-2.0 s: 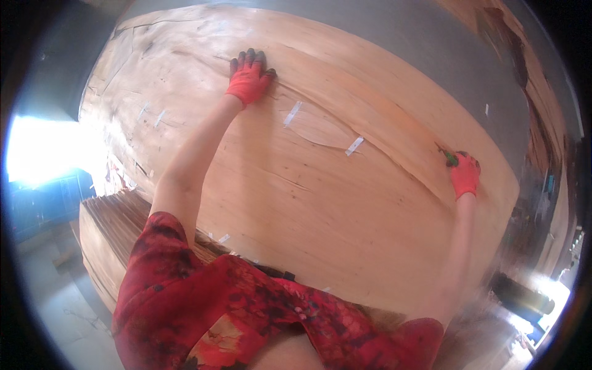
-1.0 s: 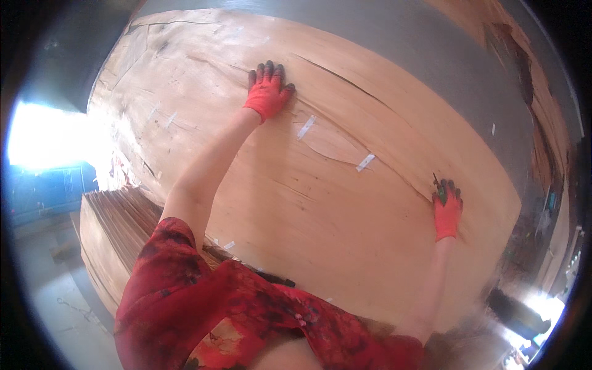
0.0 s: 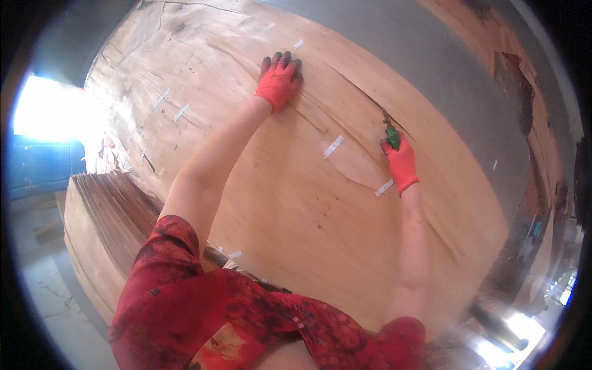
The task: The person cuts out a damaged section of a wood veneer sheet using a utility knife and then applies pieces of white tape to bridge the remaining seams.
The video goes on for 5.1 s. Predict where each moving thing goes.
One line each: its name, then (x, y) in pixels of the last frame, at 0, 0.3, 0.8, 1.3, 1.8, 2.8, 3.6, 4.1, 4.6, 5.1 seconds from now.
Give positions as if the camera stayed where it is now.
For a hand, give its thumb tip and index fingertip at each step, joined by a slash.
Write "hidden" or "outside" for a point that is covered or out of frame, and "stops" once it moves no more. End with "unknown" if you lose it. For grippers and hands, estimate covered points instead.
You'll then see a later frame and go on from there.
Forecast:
green and yellow utility knife: (392, 137) (353, 108) (313, 76) (308, 80) (329, 102) (413, 177) (472, 222) (330, 67) (319, 63) (313, 64)
left hand: (299, 77)/(298, 60) (299, 75)/(296, 58) (294, 74)/(289, 54) (299, 73)/(297, 57) (315, 82)/(316, 64) (366, 118)/(370, 97) (368, 121)/(372, 106) (380, 130)/(377, 112) (383, 125)/(380, 98) (315, 76)/(291, 53)
right hand: (384, 141)/(391, 132) (350, 105)/(348, 101) (307, 82)/(316, 67) (310, 78)/(311, 67) (338, 109)/(331, 93) (424, 188)/(413, 169) (473, 227)/(476, 208) (339, 73)/(322, 60) (321, 62)/(313, 55) (323, 66)/(308, 57)

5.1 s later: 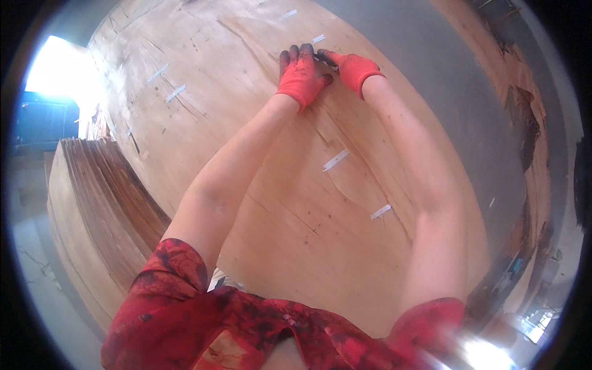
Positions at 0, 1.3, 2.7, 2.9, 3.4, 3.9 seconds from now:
green and yellow utility knife: (330, 63) (412, 162) (451, 269) (434, 221) (415, 181) (415, 181)
long wood veneer strip: (365, 148) (365, 148) (365, 148) (365, 148) (365, 148) (367, 174)
left hand: (330, 77)/(308, 47) (356, 92)/(350, 67) (349, 87)/(347, 64) (349, 88)/(345, 65) (346, 85)/(345, 62) (342, 81)/(343, 60)
right hand: (340, 68)/(326, 55) (417, 170)/(409, 146) (447, 272)/(457, 257) (429, 229)/(437, 213) (450, 238)/(464, 225) (449, 284)/(454, 281)

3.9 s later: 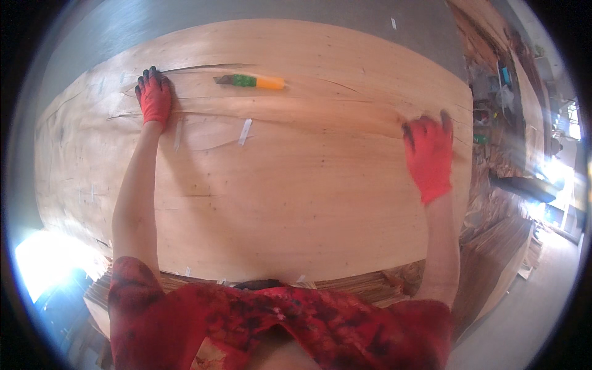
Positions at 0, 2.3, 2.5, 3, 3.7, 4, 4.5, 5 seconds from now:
long wood veneer strip: (268, 109) (259, 158) (302, 161) (391, 214) (402, 230) (413, 228) (430, 224) (410, 212)
left hand: (163, 78)/(151, 66) (93, 157)/(98, 150) (102, 173)/(108, 170) (204, 206)/(212, 204) (413, 228)/(419, 212) (435, 225)/(443, 215) (467, 256)/(467, 253) (491, 229)/(489, 227)
right hand: (407, 133)/(409, 125) (399, 305)/(400, 299) (424, 303)/(428, 296) (463, 294)/(466, 289) (467, 292)/(468, 289) (476, 278)/(476, 275) (479, 260)/(483, 249) (476, 249)/(476, 247)

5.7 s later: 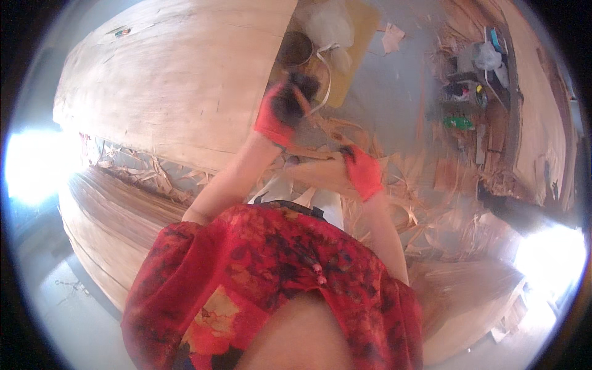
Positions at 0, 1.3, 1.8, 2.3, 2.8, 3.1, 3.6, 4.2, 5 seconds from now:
white tape strip: (327, 91) (341, 123) (365, 132) (336, 103) (341, 115) (330, 84) (311, 73) (304, 129) (273, 213)
left hand: (282, 78)/(293, 71) (313, 134)/(310, 118) (294, 119)/(295, 122) (329, 86)/(331, 87) (328, 73)/(324, 70) (308, 63)/(307, 65) (295, 61)/(291, 65) (289, 168)/(286, 170) (235, 251)/(234, 248)
right hand: (351, 158)/(351, 149) (321, 125)/(315, 127) (364, 148)/(359, 138) (333, 75)/(327, 77) (339, 73)/(344, 78) (342, 36)/(335, 33) (315, 66)/(302, 60) (321, 65)/(307, 62) (245, 243)/(231, 242)

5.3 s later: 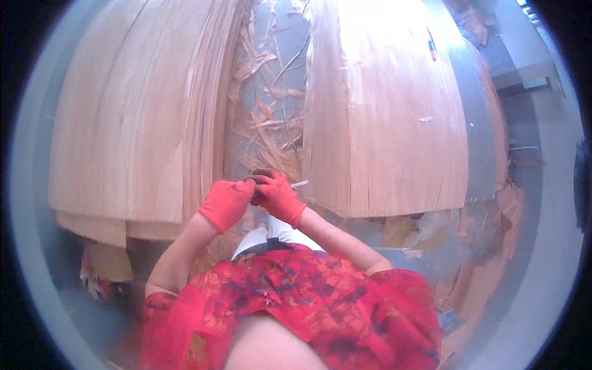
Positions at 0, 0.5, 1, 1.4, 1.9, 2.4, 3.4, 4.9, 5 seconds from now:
white tape strip: (278, 187) (293, 62) (354, 24) (369, 10) (384, 18) (394, 25) (393, 35) (392, 19) (391, 15)
left hand: (247, 192)/(247, 188) (300, 75)/(304, 51) (360, 23)/(360, 27) (395, 9)/(395, 13) (414, 19)/(413, 22) (422, 29)/(420, 32) (424, 39)/(421, 41) (416, 16)/(413, 19) (412, 14)/(410, 17)
right hand: (254, 201)/(252, 190) (295, 65)/(298, 55) (373, 29)/(377, 27) (414, 37)/(423, 41) (434, 35)/(450, 34) (425, 45)/(440, 43) (424, 42)/(435, 39) (420, 27)/(415, 20) (419, 27)/(413, 21)

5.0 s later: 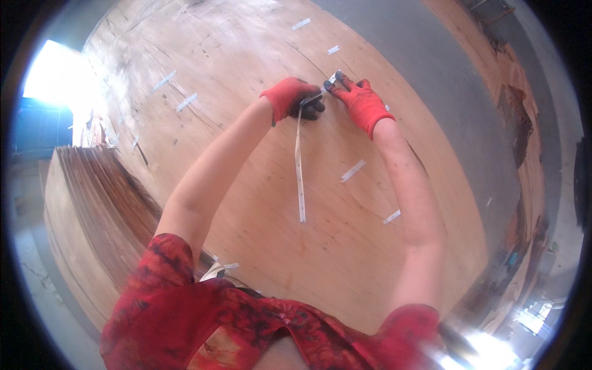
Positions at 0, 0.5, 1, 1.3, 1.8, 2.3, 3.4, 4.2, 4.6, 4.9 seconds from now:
white tape strip: (298, 153) (269, 140) (366, 165) (367, 163) (336, 165) (331, 172) (407, 208) (418, 236) (421, 242) (427, 224)
left hand: (320, 88)/(323, 96) (323, 100)/(323, 103) (412, 154)/(406, 156) (411, 150)/(405, 156) (366, 150)/(361, 149) (359, 149)/(355, 154) (426, 207)/(423, 203) (436, 234)/(432, 232) (432, 242)/(426, 245) (422, 227)/(417, 227)
right hand: (355, 100)/(329, 87) (372, 114)/(367, 90) (424, 164)/(433, 142) (415, 161)/(413, 142) (408, 164)/(401, 152) (378, 159)/(375, 142) (440, 219)/(445, 205) (450, 255)/(460, 246) (435, 248)/(438, 236) (436, 248)/(438, 234)

